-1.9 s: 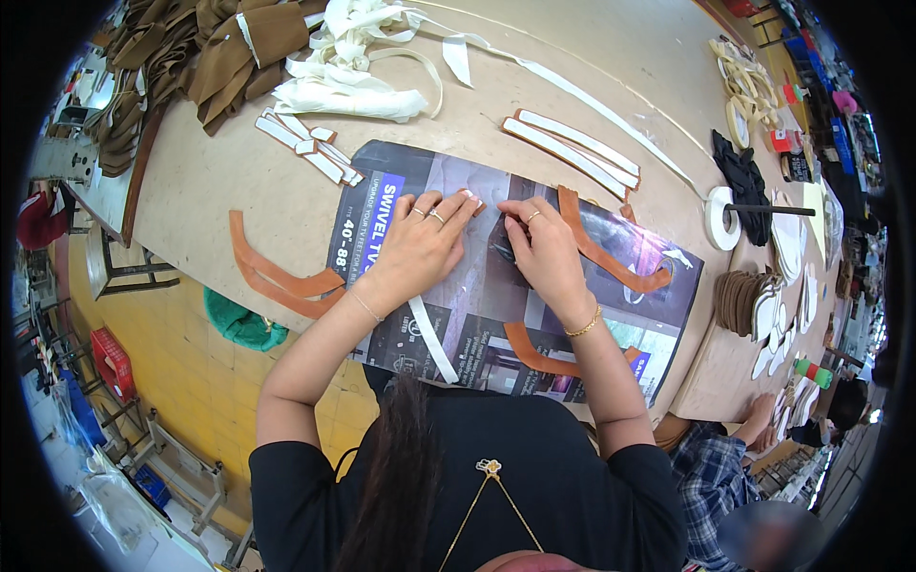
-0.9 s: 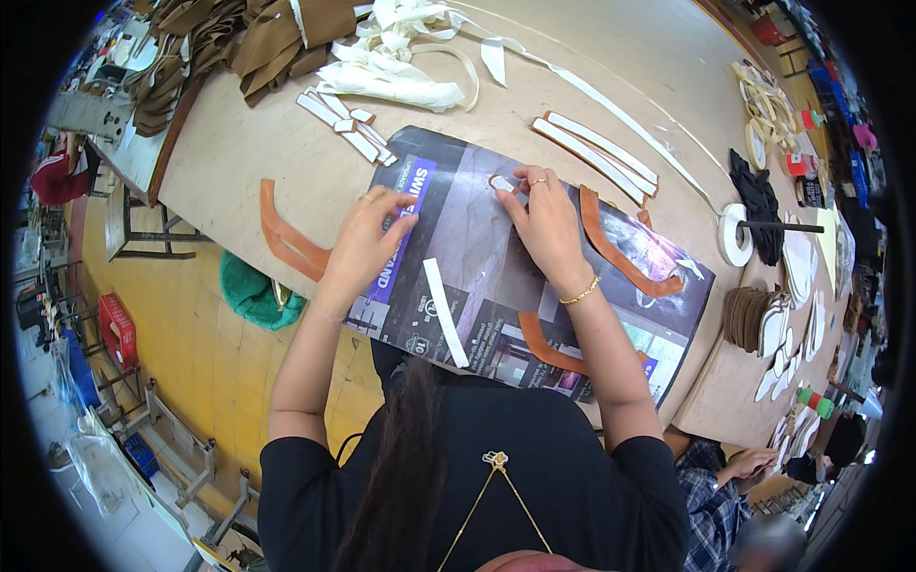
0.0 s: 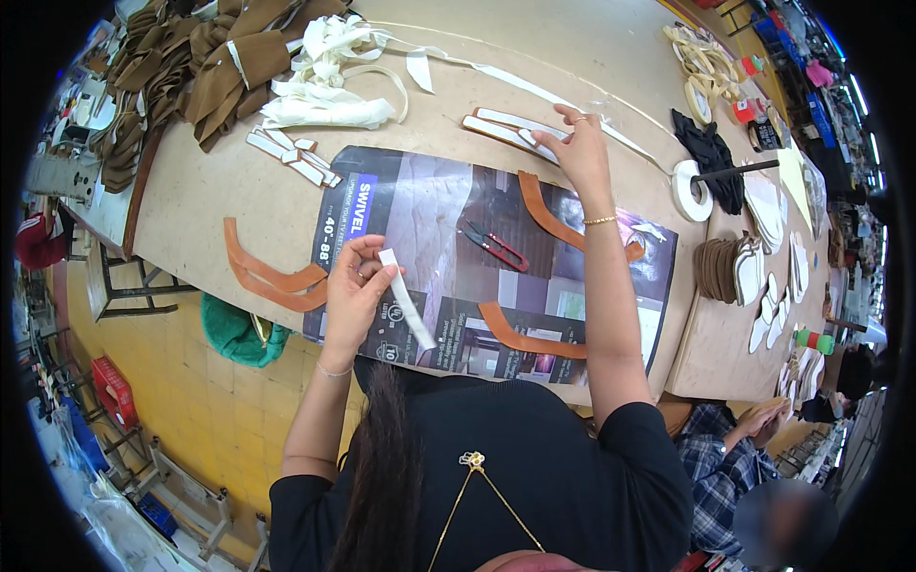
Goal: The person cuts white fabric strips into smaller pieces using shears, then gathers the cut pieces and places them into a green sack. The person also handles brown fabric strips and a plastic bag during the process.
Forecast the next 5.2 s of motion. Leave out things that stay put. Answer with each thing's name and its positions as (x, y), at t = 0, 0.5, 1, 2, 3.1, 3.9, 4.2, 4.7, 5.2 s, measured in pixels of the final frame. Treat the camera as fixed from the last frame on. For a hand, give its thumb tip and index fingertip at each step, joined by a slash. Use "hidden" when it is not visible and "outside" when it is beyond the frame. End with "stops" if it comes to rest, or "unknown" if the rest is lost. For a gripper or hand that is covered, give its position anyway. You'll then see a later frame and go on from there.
red-handled thread snips: (495, 247) (487, 245) (471, 281) (473, 282) (493, 238) (441, 81) (394, 103) (433, 162) (435, 172)
short white fabric strip: (406, 300) (403, 297) (436, 323) (449, 331) (465, 249) (430, 103) (389, 103) stops
curved white fabric strip: (394, 76) (394, 76) (394, 76) (394, 76) (393, 77) (369, 130) (357, 161) (408, 191) (407, 218)
left hand: (393, 269)/(382, 239) (398, 260)/(397, 233) (427, 266)/(425, 252) (448, 278)/(445, 265) (355, 75)/(356, 66) (260, 99)/(258, 98) (297, 140)/(300, 138) (327, 158)/(329, 151) (345, 177)/(353, 170)
right hand: (541, 132)/(556, 111) (486, 247)/(497, 234) (465, 268)/(456, 245) (481, 259)/(454, 267) (464, 237)/(468, 234) (423, 82)/(427, 82) (368, 107)/(370, 100) (384, 179)/(393, 175) (385, 176)/(390, 202)

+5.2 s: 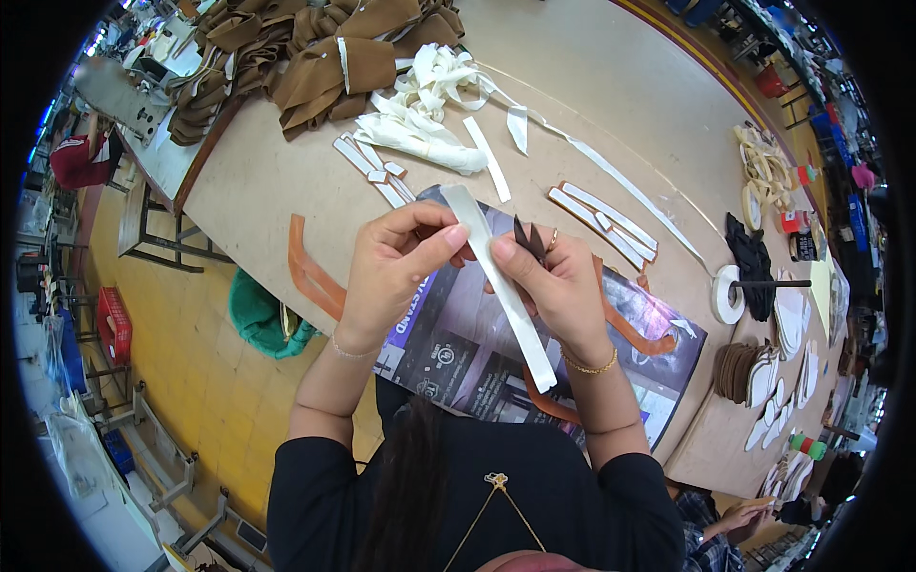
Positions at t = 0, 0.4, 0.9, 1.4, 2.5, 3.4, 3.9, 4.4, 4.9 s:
red-handled thread snips: (531, 246) (526, 252) (529, 140) (513, 132) (398, 102) (415, 96) (553, 208) (585, 295) (624, 330)
curved white fabric strip: (504, 286) (503, 291) (522, 169) (503, 156) (504, 140) stops
thin white tape strip: hidden hidden hidden hidden (368, 84) (329, 84) (420, 218) (457, 290) (562, 336)
tied bundle of white strips: (419, 140) (419, 140) (419, 140) (428, 140) (396, 148) (430, 117) stops
left hand: (457, 232)/(463, 226) (451, 225)/(459, 193) (395, 155)/(396, 148) (381, 114)/(370, 122) (345, 76)/(346, 82) (283, 60)/(284, 60) (389, 203)/(341, 165) (429, 294)/(372, 246) (537, 340)/(531, 325)
right hand: (495, 243)/(487, 264) (492, 250)/(484, 267) (511, 142)/(515, 135) (497, 136)/(497, 132) (376, 106)/(393, 87) (374, 99)/(391, 85) (511, 210)/(500, 203) (531, 305)/(536, 268) (584, 319)/(594, 269)

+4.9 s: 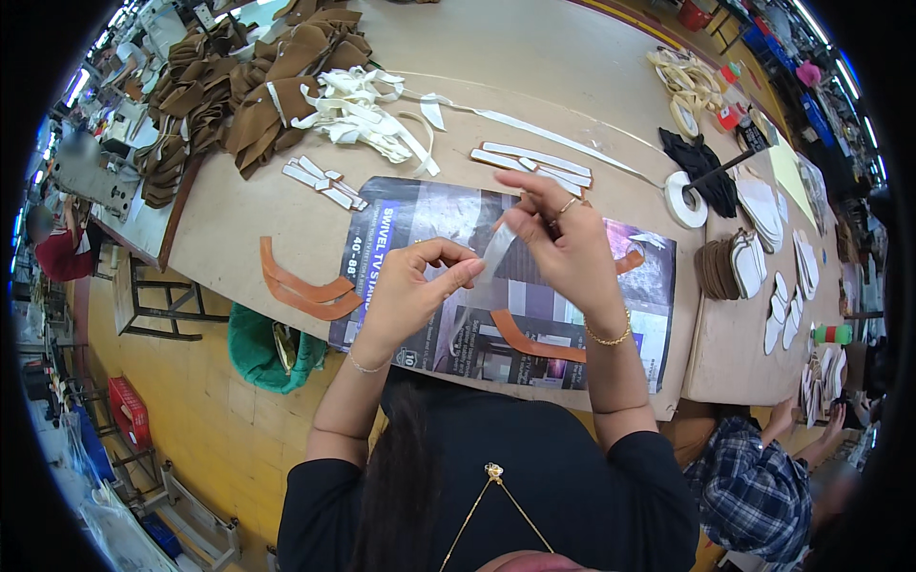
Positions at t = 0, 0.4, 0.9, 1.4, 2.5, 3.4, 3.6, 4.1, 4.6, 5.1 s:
red-handled thread snips: (548, 225) (541, 240) (526, 278) (515, 276) (516, 300) (513, 294) (539, 292) (643, 284) (666, 290) (662, 291)
small brown leather tab: (587, 208) (587, 208) (587, 208) (587, 208) (587, 208) (587, 208) (587, 208) (587, 208) (585, 214) (549, 202)
thin white tape strip: (495, 252) (493, 253) (479, 261) (473, 279) (468, 297) (465, 293) (487, 268) (608, 278) (644, 267) (640, 269)
left hand: (477, 265)/(471, 256) (500, 249)/(501, 239) (497, 257)/(492, 253) (499, 275)/(499, 269) (500, 303)/(492, 300) (490, 298)/(487, 295) (486, 277)/(494, 264) (573, 215)/(582, 200) (580, 209)/(580, 205) (579, 209)/(574, 204)
right hand: (507, 227)/(496, 178) (512, 238)/(502, 192) (533, 276)/(517, 252) (517, 289)/(507, 261) (519, 310)/(505, 296) (514, 305)/(504, 285) (493, 314)/(505, 268) (610, 274)/(606, 272) (646, 270)/(636, 273) (641, 273)/(634, 268)

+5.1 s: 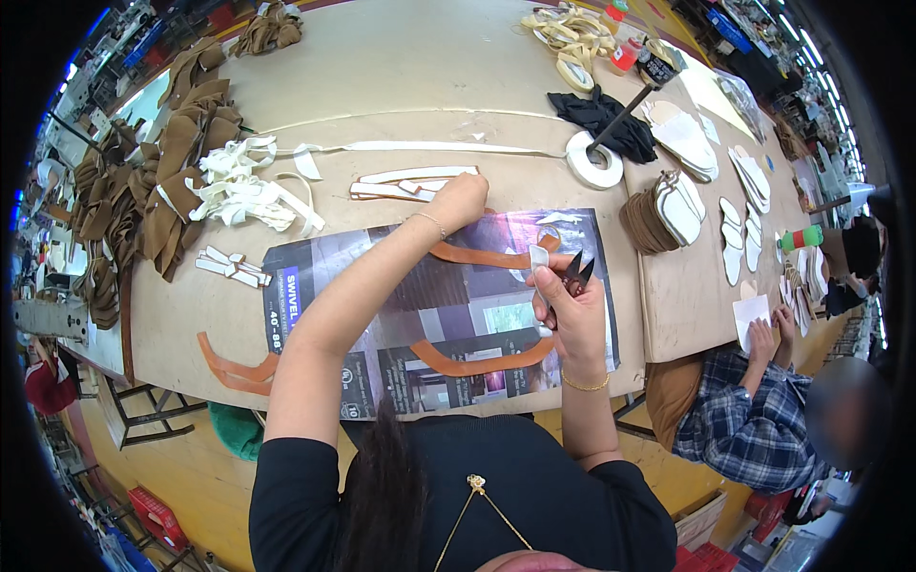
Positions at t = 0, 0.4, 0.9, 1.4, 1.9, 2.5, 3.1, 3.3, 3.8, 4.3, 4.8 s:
red-handled thread snips: (572, 279) (532, 269) (389, 289) (380, 291) (383, 289) (381, 289) (412, 304) (411, 304) (407, 304) (404, 314) (400, 326)
small brown leather tab: (441, 214) (396, 219) (354, 304) (359, 305) (364, 304) (364, 305) (364, 305) (365, 305) (362, 305) (374, 309) (372, 329)
thin white tape strip: (540, 263) (492, 265) (372, 312) (367, 310) (371, 308) (377, 315) (385, 315) (386, 315) (381, 313) (393, 293) (386, 296)
left hand: (481, 207)/(475, 203) (402, 226)/(399, 209) (357, 331)/(348, 312) (375, 342)/(364, 316) (372, 346)/(360, 320) (371, 347)/(365, 328) (373, 345)/(362, 306) (373, 345)/(366, 307) (368, 329)/(360, 298) (367, 315)/(366, 307) (365, 323)/(371, 316)
right hand: (540, 268)/(535, 263) (490, 272)/(489, 269) (369, 305)/(376, 309) (364, 302)/(373, 309) (367, 300)/(379, 309) (366, 302)/(378, 310) (394, 315)/(408, 324) (394, 313)/(408, 324) (394, 313)/(408, 324) (399, 276)/(410, 268) (392, 324)/(392, 326)

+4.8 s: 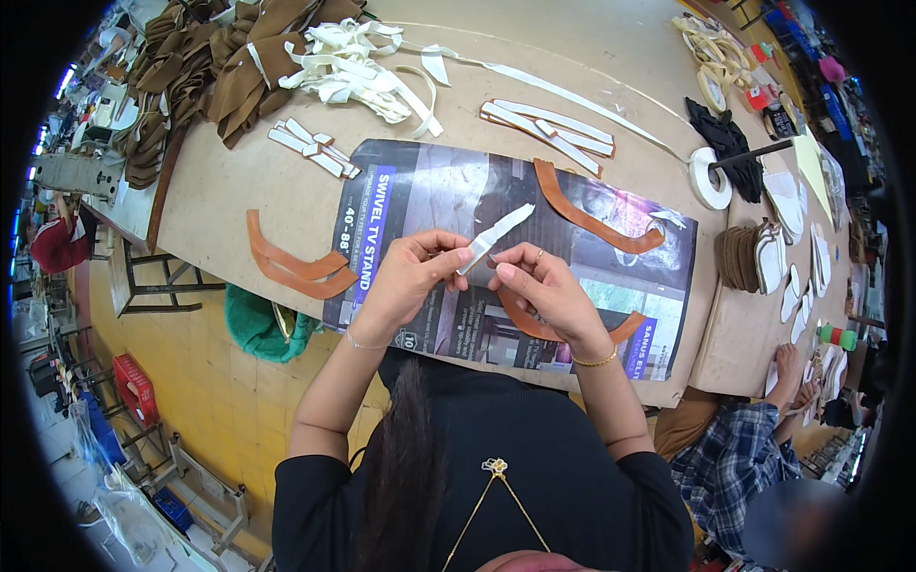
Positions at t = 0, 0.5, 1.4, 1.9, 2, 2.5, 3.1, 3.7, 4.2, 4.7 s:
red-handled thread snips: (504, 267) (511, 269) (525, 252) (554, 231) (560, 225) (586, 128) (551, 121) (588, 251) (504, 183) (443, 119)
small brown leather tab: (468, 260) (474, 269) (475, 261) (507, 244) (509, 238) (560, 137) (535, 131) hidden hidden hidden
thin white tape strip: (501, 230) (509, 213) hidden hidden hidden (580, 275) (580, 275) (580, 275) hidden hidden
left hand: (466, 251)/(472, 246) (470, 262)/(474, 258) (468, 266)/(473, 257) (449, 243)/(454, 228) (467, 242)/(473, 232) (464, 228)/(467, 225) (491, 182)/(490, 168) (549, 211)/(551, 188) (378, 123)/(375, 93) (345, 100)/(362, 79)
right hand: (500, 263)/(492, 264) (485, 278)/(494, 252) (496, 256)/(508, 231) (510, 234)/(511, 234) (513, 227)/(516, 227) (551, 126)/(557, 135) (533, 134)/(549, 126) (584, 253)/(583, 240) (484, 191)/(500, 189) (436, 124)/(446, 120)

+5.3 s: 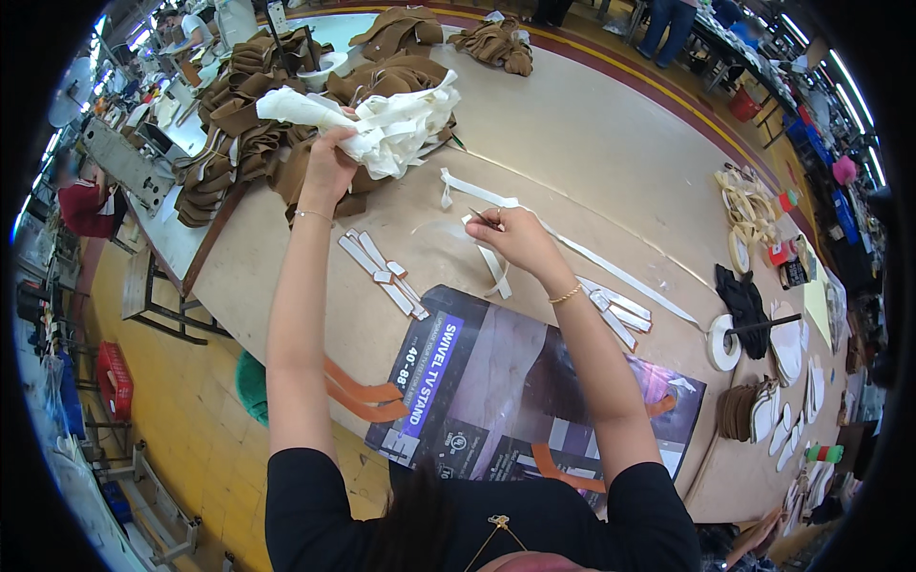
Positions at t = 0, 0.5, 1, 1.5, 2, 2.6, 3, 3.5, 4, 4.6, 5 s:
red-handled thread snips: (488, 220) (533, 164) (507, 166) (488, 168) (460, 172) (493, 144) (479, 163) (466, 182) (455, 197) (517, 204) hidden
tied bundle of white strips: (336, 120) (352, 142) (382, 149) (351, 139) (390, 163) (446, 154) (468, 150) (452, 183) (284, 224) (373, 212) (388, 204)
tangled bunch of white strips: (415, 119) (455, 129) (453, 223) (457, 180) (417, 224) (417, 224) (417, 224) (417, 224) (423, 194) (466, 152) (504, 149)
left hand: (351, 131)/(353, 112) (346, 151)/(367, 117) (383, 149)/(407, 122) (346, 121)/(357, 104) (408, 212)/(401, 136) (398, 220)/(405, 145) (393, 158)/(406, 137) (416, 142)/(426, 133) (264, 177)/(272, 168) (382, 177)/(385, 166) (397, 165)/(404, 152)
right hand: (473, 229)/(480, 227) (503, 162)/(535, 135) (469, 178)/(484, 153) (457, 161)/(478, 148) (415, 184)/(416, 148) (468, 167)/(462, 150) (480, 185)/(474, 172) (473, 214)/(464, 202) (445, 214)/(455, 185) (499, 179)/(491, 168) (519, 162)/(498, 165)

